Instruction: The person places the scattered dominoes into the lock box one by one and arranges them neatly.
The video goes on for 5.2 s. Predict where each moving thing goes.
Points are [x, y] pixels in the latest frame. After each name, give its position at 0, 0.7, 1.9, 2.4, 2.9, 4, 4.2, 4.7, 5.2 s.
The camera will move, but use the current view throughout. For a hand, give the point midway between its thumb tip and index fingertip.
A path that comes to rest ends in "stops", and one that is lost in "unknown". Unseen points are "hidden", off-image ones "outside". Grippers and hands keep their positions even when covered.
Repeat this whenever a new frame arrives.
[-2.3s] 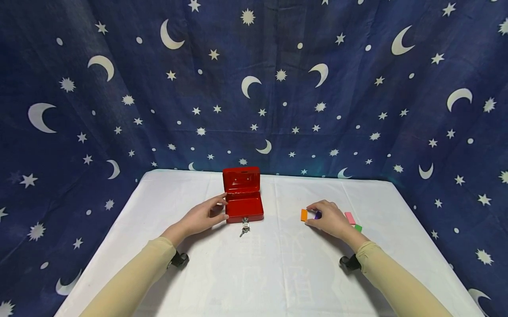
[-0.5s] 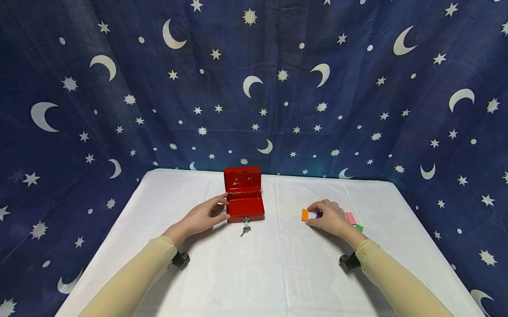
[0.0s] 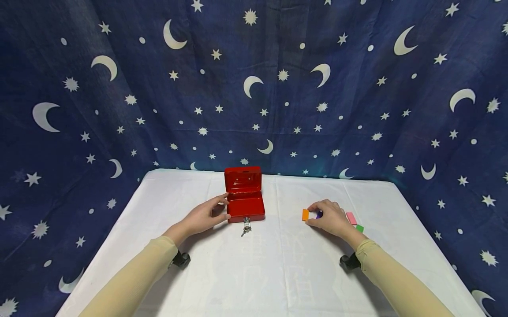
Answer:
orange domino: [306, 215] [305, 215] [291, 202] [273, 197] [250, 199] [234, 206] stops
right hand: [310, 218] [310, 218] [296, 205] [276, 199] [254, 201] [237, 207] stops

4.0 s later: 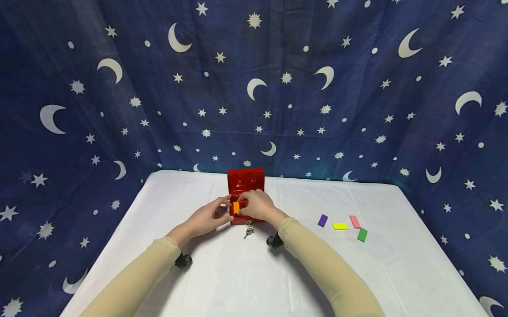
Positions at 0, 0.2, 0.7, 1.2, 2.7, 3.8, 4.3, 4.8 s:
right hand: [239, 209] [239, 211] [238, 211] [238, 211] [245, 204] [293, 205] [320, 213] [325, 219]

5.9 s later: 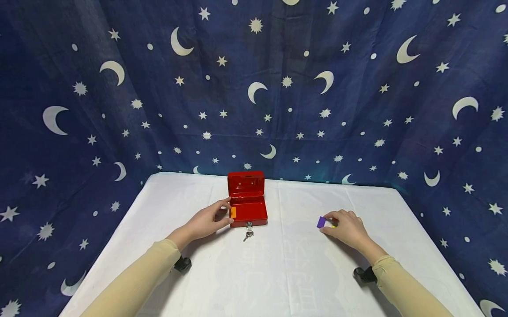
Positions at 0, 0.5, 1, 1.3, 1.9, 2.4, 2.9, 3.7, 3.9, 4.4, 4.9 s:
purple domino: [321, 223] [318, 218] [317, 217] [317, 217] [317, 217] [317, 217] [316, 217] [314, 213] [309, 209] [294, 205] [280, 204]
right hand: [325, 225] [322, 221] [320, 220] [321, 220] [321, 220] [321, 220] [321, 221] [318, 215] [312, 211] [297, 207] [283, 206]

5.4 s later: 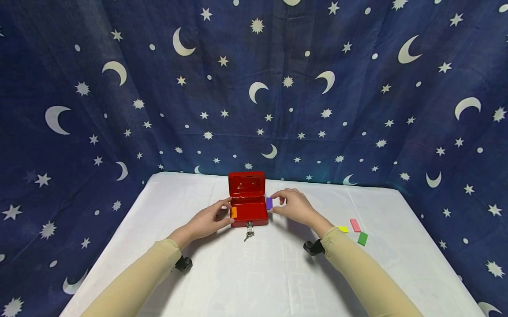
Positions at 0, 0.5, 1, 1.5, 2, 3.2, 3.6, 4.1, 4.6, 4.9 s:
purple domino: [269, 203] [258, 204] [249, 203] [244, 204] [240, 205] [240, 211] stops
right hand: [273, 205] [261, 206] [253, 206] [247, 206] [243, 208] stops

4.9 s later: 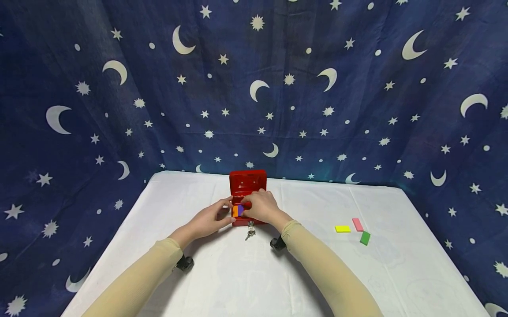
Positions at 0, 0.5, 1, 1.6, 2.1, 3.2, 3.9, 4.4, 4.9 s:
right hand: [243, 211] [254, 206] [286, 203] [330, 202] [348, 212] [361, 226] stops

